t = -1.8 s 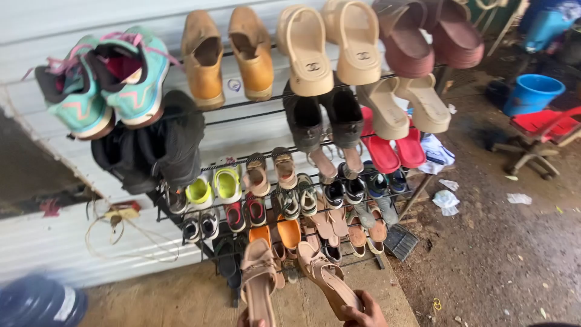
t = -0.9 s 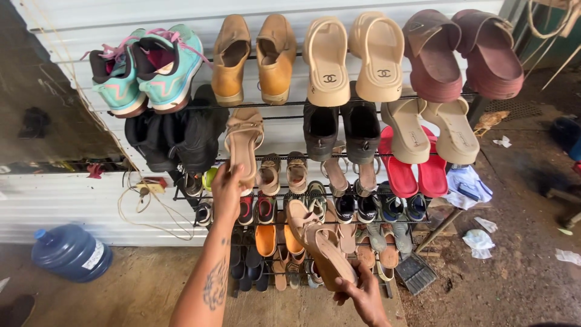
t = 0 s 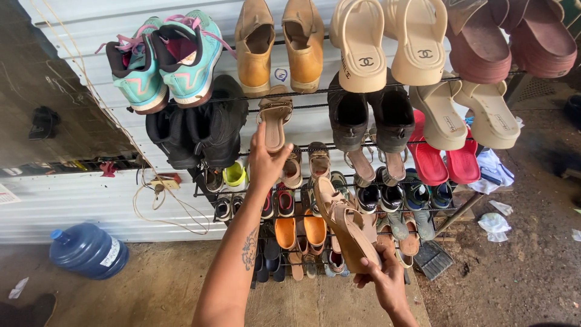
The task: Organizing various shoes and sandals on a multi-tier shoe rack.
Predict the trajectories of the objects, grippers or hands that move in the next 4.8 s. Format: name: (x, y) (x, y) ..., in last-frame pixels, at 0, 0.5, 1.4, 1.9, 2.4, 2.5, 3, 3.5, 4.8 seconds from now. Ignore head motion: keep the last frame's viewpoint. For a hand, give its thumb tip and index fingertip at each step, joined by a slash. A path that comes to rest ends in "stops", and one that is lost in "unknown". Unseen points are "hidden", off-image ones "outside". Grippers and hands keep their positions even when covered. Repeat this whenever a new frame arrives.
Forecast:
tan wedge sandal: (345, 225) (345, 226) (317, 136) (310, 122) (311, 122) (311, 123) (312, 115) stops
left hand: (284, 143)/(260, 124) (286, 147)/(263, 127) (285, 155)/(268, 131) (286, 157)/(268, 132) (288, 158)/(269, 133) (288, 159)/(269, 134) (292, 202)/(265, 185) (325, 237)/(325, 234) (316, 249)/(320, 245)
right hand: (364, 258)/(367, 248) (362, 258)/(365, 247) (316, 175)/(339, 153) (298, 141)/(322, 126) (299, 147)/(324, 127) (301, 151)/(326, 126) (335, 227)/(351, 208) (397, 243)/(402, 231) (460, 235)/(457, 230)

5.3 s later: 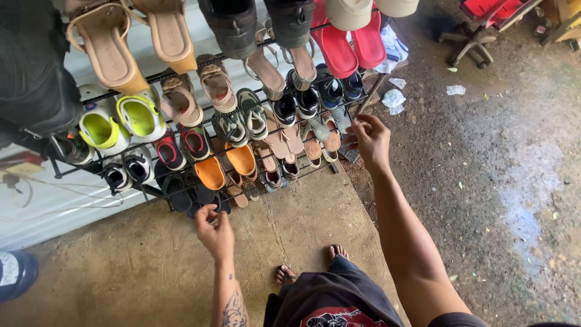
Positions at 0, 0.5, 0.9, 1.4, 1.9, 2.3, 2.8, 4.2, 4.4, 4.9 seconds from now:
tan wedge sandal: (106, 44) (106, 44) (106, 44) (106, 44) (106, 44) (106, 44) (106, 44) (115, 54) stops
tan wedge sandal: (169, 32) (169, 32) (169, 32) (169, 32) (169, 32) (169, 32) (169, 32) (188, 23) (191, 32) (230, 140)
left hand: (225, 213)/(218, 208) (218, 226)/(213, 225) (237, 245)/(235, 243) (248, 254)/(245, 249) (257, 237)/(254, 234) (259, 239)/(257, 236) (257, 241)/(255, 236) (98, 73)/(31, 50) (107, 65)/(38, 41) (134, 40)/(83, 23)
right hand: (355, 122)/(354, 116) (371, 63)/(374, 64) (366, 47)/(357, 50) (361, 29)/(349, 32) (378, 12)/(360, 27) (376, 3)/(356, 22) (379, 3)/(355, 29) (164, 27)/(184, 14) (175, 47)/(187, 8) (280, 201)/(264, 151)

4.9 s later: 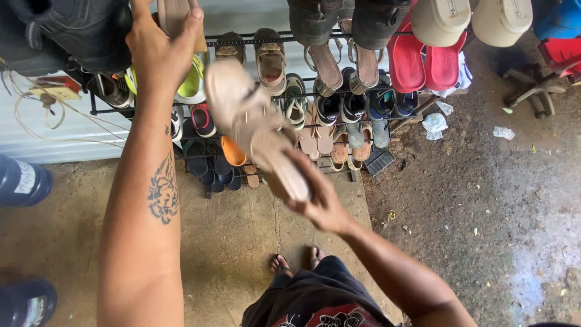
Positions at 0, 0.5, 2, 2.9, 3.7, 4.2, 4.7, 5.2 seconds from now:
tan wedge sandal: (180, 18) outside (247, 189) (247, 170) (244, 169) (244, 169) (243, 173) (248, 178)
tan wedge sandal: (259, 132) (298, 198) (274, 193) (278, 207) (265, 176) (264, 173) (263, 176) (269, 177)
left hand: (198, 16)/outside (217, 17)/outside (250, 208)/(240, 199) (259, 176)/(245, 168) (255, 180)/(237, 170) (253, 178)/(237, 169) (254, 182)/(236, 172) (290, 185)/(282, 173)
right hand: (289, 206)/(288, 153) (313, 230)/(306, 201) (283, 213)/(285, 195) (284, 224)/(289, 207) (265, 183)/(274, 168) (262, 178)/(273, 164) (258, 182)/(274, 166) (276, 197)/(279, 188)

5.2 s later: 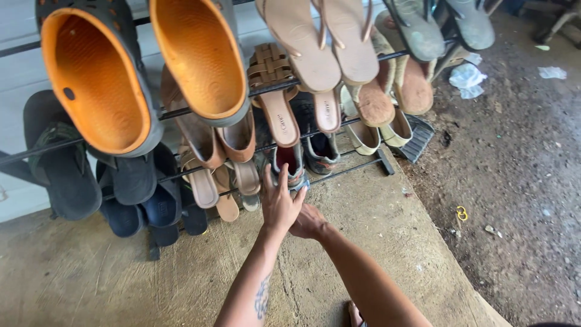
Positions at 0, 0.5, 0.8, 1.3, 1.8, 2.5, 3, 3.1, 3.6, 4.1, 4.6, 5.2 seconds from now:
grey sneaker with red insole: (287, 162) (285, 166) (303, 178) (306, 239) (164, 279) hidden hidden hidden hidden hidden hidden hidden
left hand: (302, 185)/(281, 165) (300, 191)/(290, 191) (317, 214)/(307, 211) (333, 313)/(308, 296) outside unknown
right hand: (279, 221)/(282, 203) (317, 204)/(327, 198) (327, 208)/(326, 198) (339, 229)/(337, 232) unknown

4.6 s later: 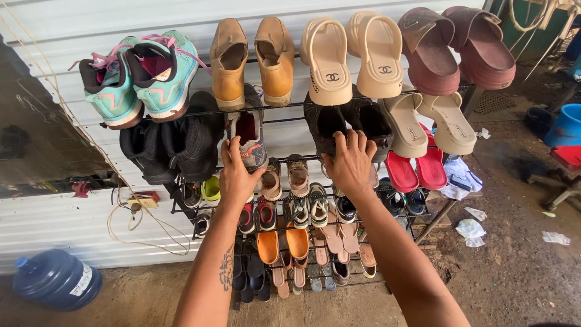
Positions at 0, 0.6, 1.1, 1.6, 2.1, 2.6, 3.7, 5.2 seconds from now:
left hand: (264, 169)/(236, 136) (268, 171)/(239, 135) (265, 170)/(233, 137) (171, 181)/(157, 181) (167, 183)/(126, 162) (166, 184)/(132, 166) (300, 271)/(299, 269) (334, 297)/(323, 280)
right hand: (324, 157)/(336, 133) (336, 148)/(361, 126) (318, 160)/(345, 138) (208, 196)/(218, 170) (180, 175)/(215, 142) (181, 177)/(214, 144) (339, 259)/(340, 253) (350, 284)/(352, 289)

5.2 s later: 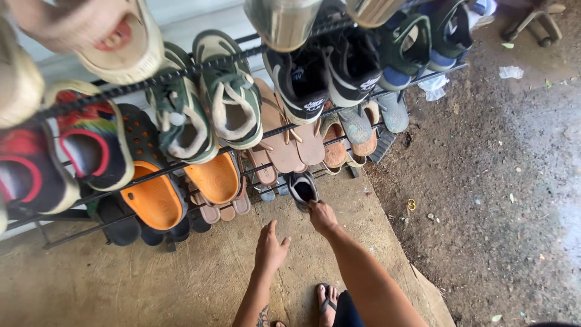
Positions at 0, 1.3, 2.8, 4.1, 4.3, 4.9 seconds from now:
grey sneaker with dark insole: (302, 189) (271, 287) hidden hidden hidden hidden
left hand: (290, 236)/(271, 217) (280, 313)/(259, 284) unknown
right hand: (307, 205)/(311, 209) outside unknown

